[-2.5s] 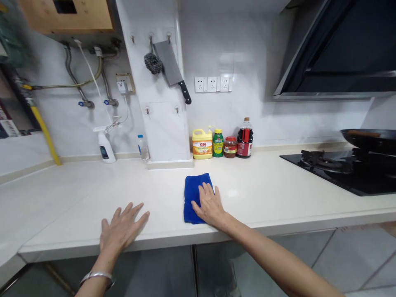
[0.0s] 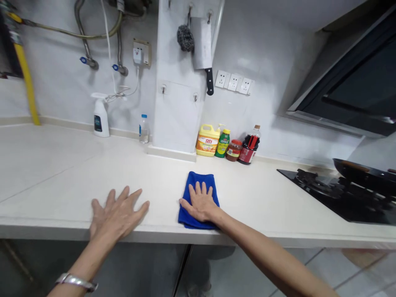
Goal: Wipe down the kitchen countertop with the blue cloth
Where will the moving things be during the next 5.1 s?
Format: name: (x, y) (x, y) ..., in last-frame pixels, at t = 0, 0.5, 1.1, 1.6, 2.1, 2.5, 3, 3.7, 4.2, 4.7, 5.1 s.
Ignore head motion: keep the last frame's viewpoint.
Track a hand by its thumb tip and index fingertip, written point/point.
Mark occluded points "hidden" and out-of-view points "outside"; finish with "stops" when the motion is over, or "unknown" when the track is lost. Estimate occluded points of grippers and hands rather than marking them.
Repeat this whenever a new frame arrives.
blue cloth: (199, 200) (165, 184) (157, 173) (175, 179) (195, 187) (198, 186) (197, 183) (163, 188) (150, 189) (142, 188) (154, 193)
left hand: (143, 204)/(138, 191) (142, 205)/(137, 190) (141, 205)/(134, 189) (138, 202)/(130, 191) (138, 198)/(129, 189) (149, 183)/(139, 182) (210, 186)/(204, 177) (177, 191)/(174, 180) (163, 186)/(158, 183) (181, 185)/(175, 178) (186, 197)/(182, 184)
right hand: (179, 200)/(190, 186) (141, 185)/(156, 173) (137, 172)/(148, 164) unknown

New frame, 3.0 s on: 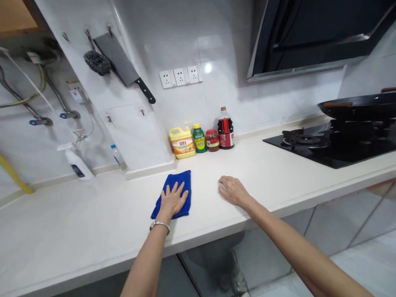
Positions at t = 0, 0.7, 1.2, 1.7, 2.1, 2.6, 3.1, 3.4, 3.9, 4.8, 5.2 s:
blue cloth: (174, 195) (140, 214) (126, 221) (117, 224) (123, 227) (126, 225) (130, 208) (128, 203) (122, 206) (101, 243) (110, 235)
left hand: (188, 191)/(183, 184) (154, 211)/(154, 200) (138, 214)/(138, 210) (158, 204)/(156, 197) (159, 216)/(159, 202) (147, 217)/(147, 207) (150, 198)/(147, 192) (147, 193)/(144, 189) (141, 194)/(136, 191) (130, 223)/(118, 218) (135, 219)/(125, 214)

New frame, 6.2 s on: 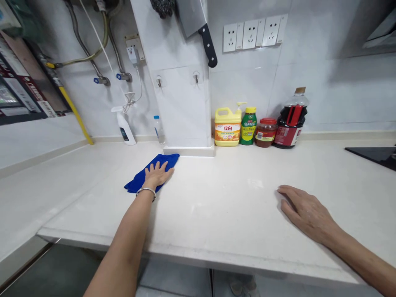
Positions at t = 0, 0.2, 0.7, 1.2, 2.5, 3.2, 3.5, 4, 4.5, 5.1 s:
blue cloth: (153, 173) (153, 173) (174, 178) (211, 176) (242, 205) (252, 220) (257, 220) (259, 217) (241, 180) (235, 162)
left hand: (173, 168)/(166, 162) (173, 168)/(166, 162) (199, 173)/(183, 166) (238, 178)/(220, 167) (256, 219)/(242, 196) (251, 219)/(244, 197) (252, 225)/(241, 200) (258, 221)/(249, 197) (239, 180)/(235, 169) (235, 161)/(232, 155)
right hand: (283, 201)/(277, 194) (284, 200)/(277, 193) (282, 198)/(278, 198) (283, 197)/(278, 193) (277, 207)/(262, 192) (282, 212)/(269, 192) (266, 231)/(252, 208) (267, 230)/(252, 206) (246, 184)/(240, 174) (238, 164)/(234, 158)

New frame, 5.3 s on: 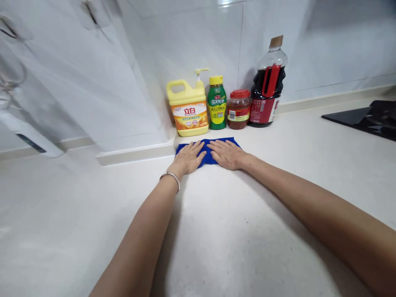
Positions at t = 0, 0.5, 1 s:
blue cloth: (207, 152) (207, 143) (224, 189)
left hand: (205, 152)/(202, 143) (205, 143)/(201, 137) (221, 197)/(212, 176)
right hand: (208, 154)/(205, 146) (211, 144)/(209, 138) (235, 199)/(224, 178)

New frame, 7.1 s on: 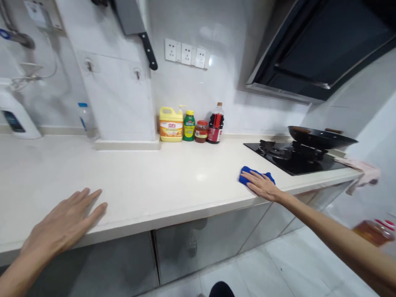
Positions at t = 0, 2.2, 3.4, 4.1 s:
blue cloth: (256, 177) (277, 175) (142, 190) (143, 189)
right hand: (247, 183)/(239, 176) (257, 171)/(258, 168) (224, 184)/(216, 181) (226, 182)/(218, 180)

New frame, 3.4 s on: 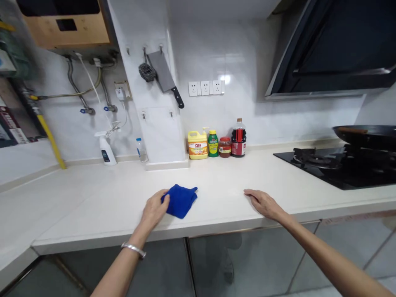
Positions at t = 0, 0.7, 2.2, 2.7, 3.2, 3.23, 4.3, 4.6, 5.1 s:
blue cloth: (179, 200) (180, 200) (184, 197) (88, 222) (95, 221) (101, 219) (221, 206) (204, 216) (184, 215)
left hand: (166, 195)/(167, 191) (184, 208)/(188, 199) (195, 195)/(190, 187) (102, 213)/(98, 207) (108, 218)/(106, 208) (113, 216)/(112, 206) (233, 210)/(226, 196) (212, 231)/(213, 208) (181, 233)/(195, 212)
right hand: (252, 198)/(244, 194) (254, 196)/(245, 194) (259, 200)/(252, 197) unknown

